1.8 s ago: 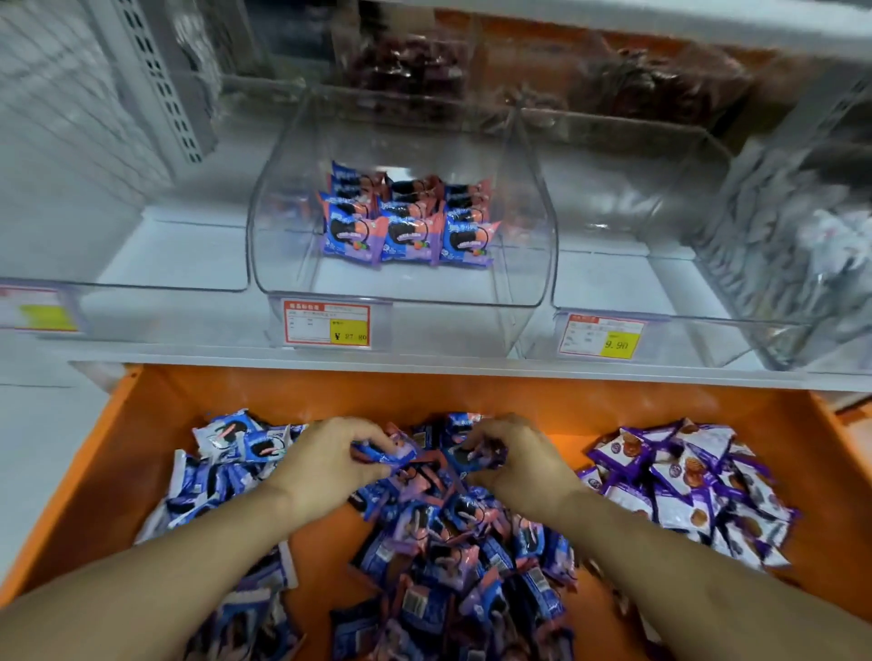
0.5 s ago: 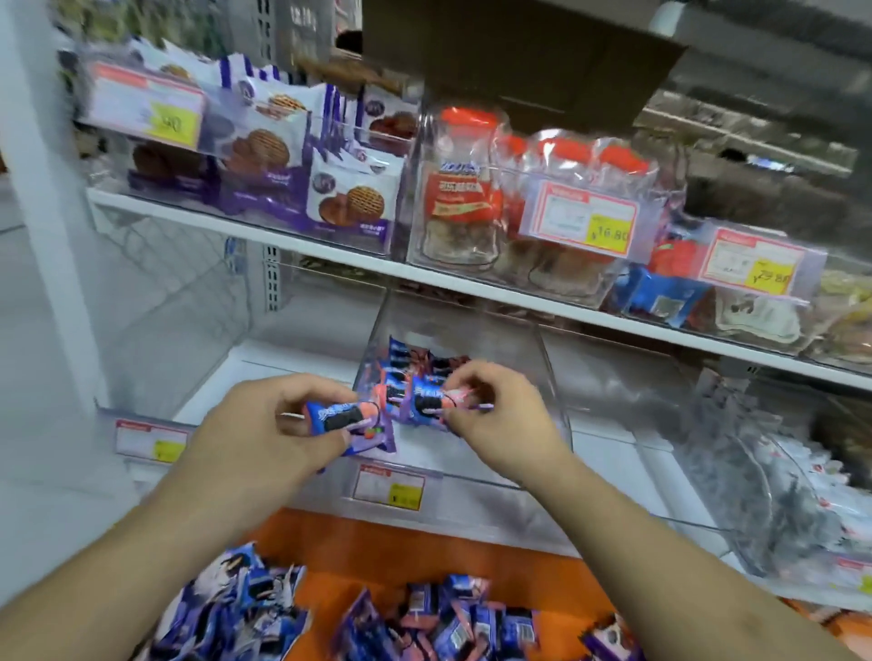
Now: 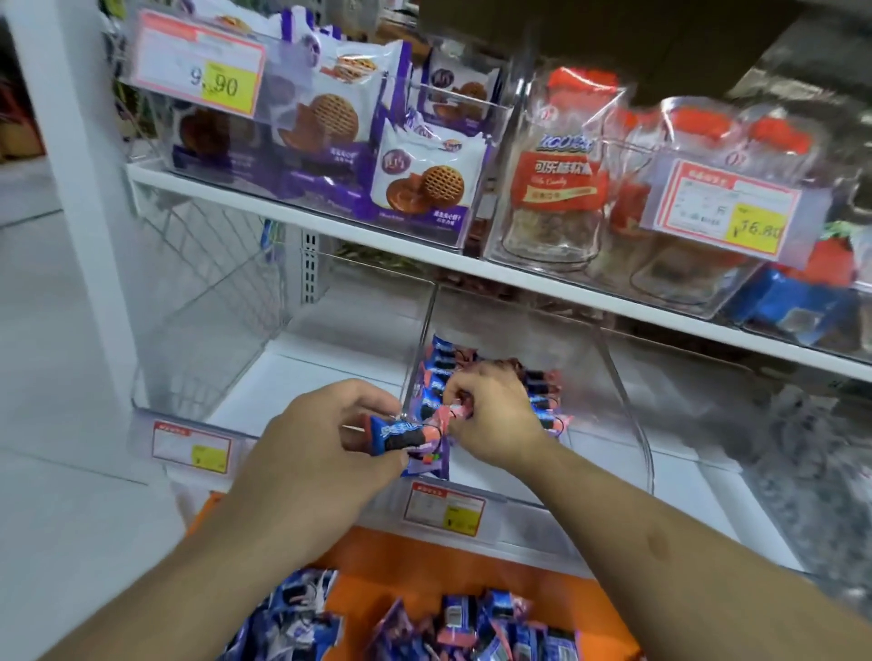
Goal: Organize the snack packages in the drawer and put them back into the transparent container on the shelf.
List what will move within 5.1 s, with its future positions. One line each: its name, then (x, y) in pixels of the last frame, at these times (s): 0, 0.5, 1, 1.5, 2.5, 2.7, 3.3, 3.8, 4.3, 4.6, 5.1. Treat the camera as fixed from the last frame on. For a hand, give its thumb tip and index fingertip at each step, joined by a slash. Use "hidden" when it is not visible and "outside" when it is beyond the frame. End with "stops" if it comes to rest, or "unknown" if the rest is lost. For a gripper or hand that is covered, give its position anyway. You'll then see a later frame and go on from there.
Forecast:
blue-pink cookie packet: (407, 439) (467, 444) (494, 421) (489, 423) (494, 429) stops
blue-pink cookie packet: hidden hidden hidden hidden outside outside outside (594, 642) (578, 543) (568, 540) (578, 559)
blue-pink cookie packet: hidden hidden hidden hidden hidden (523, 652) (542, 655) (699, 584) (633, 559) (646, 557) (680, 557)
left hand: (404, 455)/(404, 414) (457, 473)/(451, 413) (433, 465)/(429, 353) (427, 462)/(431, 359) outside/(405, 630) outside/(401, 648) outside outside/(606, 620) (626, 593)/(592, 515) (594, 598)/(586, 507) (590, 574)/(568, 532)
right hand: (450, 424)/(448, 407) (476, 475)/(475, 439) (503, 435)/(508, 414) (495, 433)/(495, 407) outside/(514, 646) outside (554, 660)/(555, 652) (748, 645)/(765, 625) (674, 614)/(690, 537) (676, 600)/(708, 497) (727, 601)/(748, 564)

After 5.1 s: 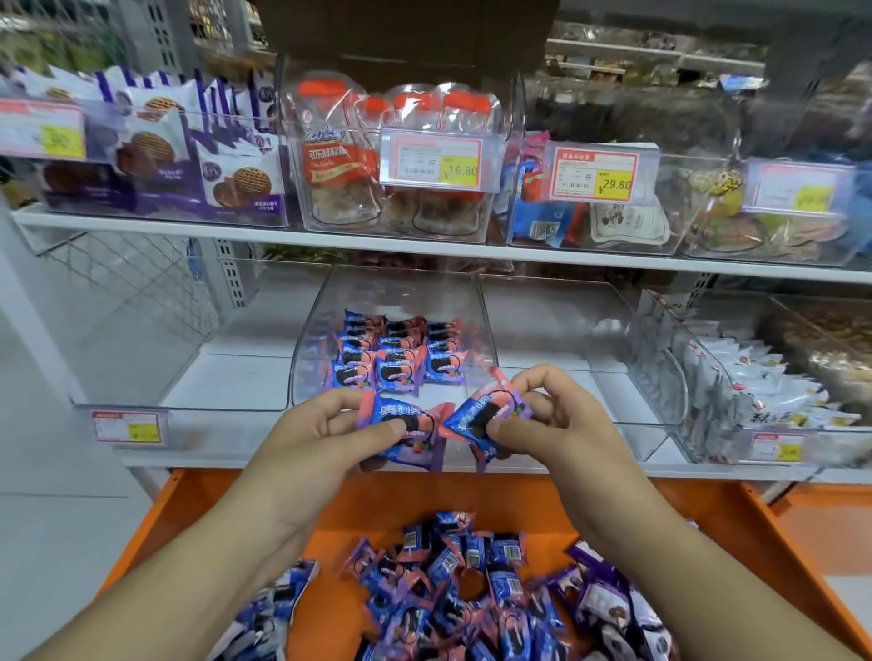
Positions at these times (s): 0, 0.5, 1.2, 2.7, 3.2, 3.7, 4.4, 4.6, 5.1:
blue-pink cookie packet: (405, 429) (414, 417) (449, 371) stops
blue-pink cookie packet: (484, 416) (492, 393) (523, 375) (446, 390) stops
blue-pink cookie packet: hidden hidden hidden hidden hidden hidden (490, 569) (473, 544) (498, 463)
blue-pink cookie packet: hidden hidden hidden hidden hidden (385, 575) (370, 572) (377, 556) (382, 472)
left hand: (397, 431)/(393, 412) (424, 417)/(417, 392) (448, 379)/(452, 368) (452, 392)/(458, 369) (447, 408)/(450, 393) (401, 591)/(400, 548) (381, 606)/(376, 574) (390, 577)/(388, 552) (393, 488)/(396, 448)
right hand: (485, 426)/(505, 402) (508, 392)/(506, 357) (539, 369)/(546, 341) (501, 399)/(494, 346) (503, 421)/(489, 382) (510, 596)/(491, 556) (486, 587)/(479, 561) (465, 552)/(440, 517) (498, 489)/(486, 420)

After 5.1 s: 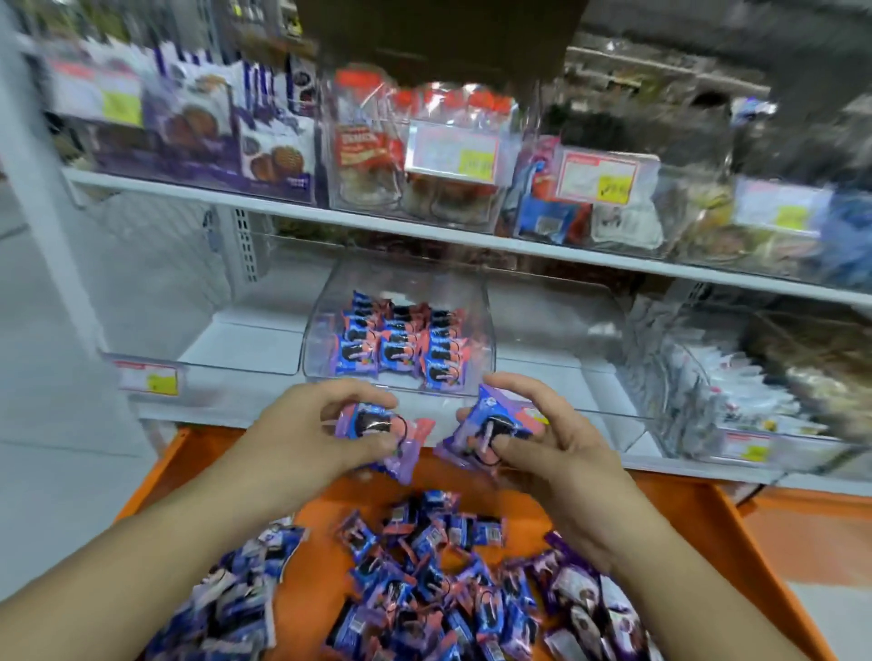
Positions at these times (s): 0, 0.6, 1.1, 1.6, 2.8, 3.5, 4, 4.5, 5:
blue-pink cookie packet: (492, 428) (444, 357) (391, 362) stops
blue-pink cookie packet: (384, 433) (321, 354) (293, 344) (309, 343) (349, 363) (353, 368) (353, 368) (353, 368) hidden
blue-pink cookie packet: hidden hidden hidden hidden hidden (358, 527) (361, 532) (367, 515) (384, 404)
blue-pink cookie packet: hidden hidden hidden hidden hidden (449, 516) (441, 515) (431, 501) (456, 441)
left hand: (397, 442)/(402, 408) (334, 364)/(331, 313) (302, 356)/(294, 314) (314, 355)/(303, 325) (315, 355)/(315, 298) (349, 546)/(357, 506) (367, 547)/(357, 505) (368, 554)/(382, 505) (388, 424)/(393, 378)
right hand: (490, 450)/(484, 388) (444, 375)/(453, 341) (409, 365)/(403, 352) (358, 335)/(349, 319) (352, 371)/(354, 341) (446, 523)/(438, 487) (448, 524)/(444, 501) (436, 508)/(431, 484) (465, 441)/(456, 414)

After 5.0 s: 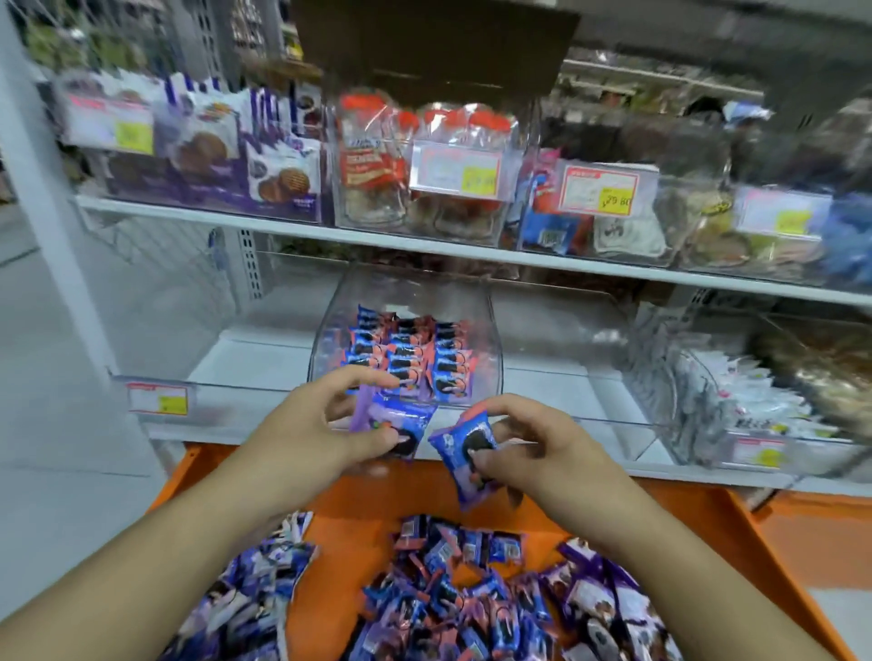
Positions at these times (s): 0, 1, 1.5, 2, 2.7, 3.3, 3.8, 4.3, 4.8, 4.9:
blue-pink cookie packet: (394, 420) (425, 373) (451, 393) stops
blue-pink cookie packet: (467, 455) (505, 390) (518, 387) (509, 389) (473, 366) (452, 401) (451, 408) (450, 400) (453, 408) (453, 410)
left hand: (399, 439)/(403, 394) (435, 381)/(438, 349) (451, 397)/(451, 381) (451, 396)/(451, 378) (466, 373)/(475, 341) (454, 405)/(454, 385) (448, 407)/(449, 389) (447, 398)/(448, 383) (444, 405)/(446, 387) (446, 391)/(449, 375)
right hand: (476, 455)/(466, 428) (515, 381)/(516, 365) (527, 377)/(533, 363) (518, 377)/(529, 362) (508, 376)/(508, 344) (511, 393)/(504, 342) stops

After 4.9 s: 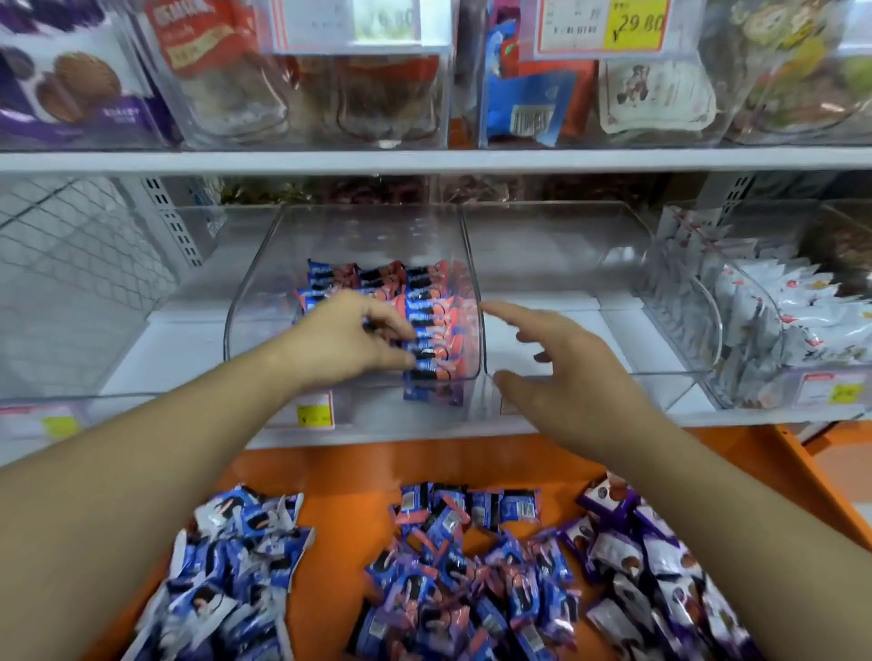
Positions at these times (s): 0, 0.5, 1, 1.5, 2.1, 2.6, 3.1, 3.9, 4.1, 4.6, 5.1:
blue-pink cookie packet: hidden (524, 562) (510, 564) (450, 516) (412, 422) (404, 398) (349, 342) (365, 365) stops
blue-pink cookie packet: hidden (392, 557) (406, 595) (371, 506) (291, 414) (274, 388) (233, 361) (247, 359) (250, 347) (309, 368) (300, 370)
left hand: (413, 366)/(415, 344) (407, 578)/(410, 553) (411, 617)/(413, 577) (382, 548)/(371, 521) (276, 437)/(291, 406) (262, 403)/(269, 367) (215, 364)/(223, 343) (232, 366)/(229, 334) (231, 359)/(223, 319) (220, 376)/(199, 285) (217, 372)/(201, 287)
right hand: (499, 371)/(484, 297) (531, 581)/(504, 550) (534, 607)/(510, 571) (447, 522)/(451, 490) (420, 436)/(430, 393) (406, 413)/(418, 374) (368, 350)/(359, 328) (320, 331)/(300, 313) (268, 348)/(253, 324) (308, 374)/(303, 355) (300, 367)/(300, 346)

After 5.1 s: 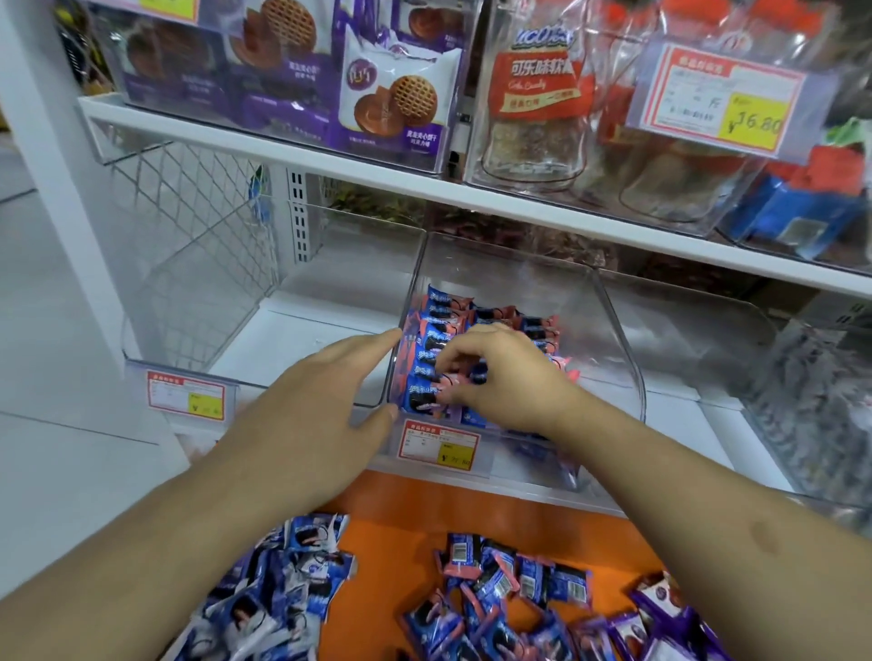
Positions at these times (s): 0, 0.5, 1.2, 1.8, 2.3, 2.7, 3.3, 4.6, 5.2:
blue-pink cookie packet: hidden hidden (501, 572) (550, 574) (674, 518) (630, 480) (617, 460) (492, 424) (492, 424)
blue-pink cookie packet: hidden hidden (434, 617) (465, 585) (547, 511) (534, 456) (434, 406) (431, 392) (434, 394)
left hand: (403, 393)/(409, 304) (455, 614)/(463, 569) (441, 642)/(431, 607) (487, 626)/(471, 544) (592, 525)/(551, 441) (605, 517)/(548, 408) (436, 424)/(445, 368) (436, 404)/(439, 368) (404, 400)/(418, 315)
right hand: (438, 397)/(442, 374) (538, 635)/(522, 601) (498, 605)/(505, 576) (578, 569)/(558, 553) (679, 559)/(698, 499) (638, 513)/(662, 437) (633, 483)/(644, 453) (476, 396)/(458, 337) (442, 399)/(442, 381)

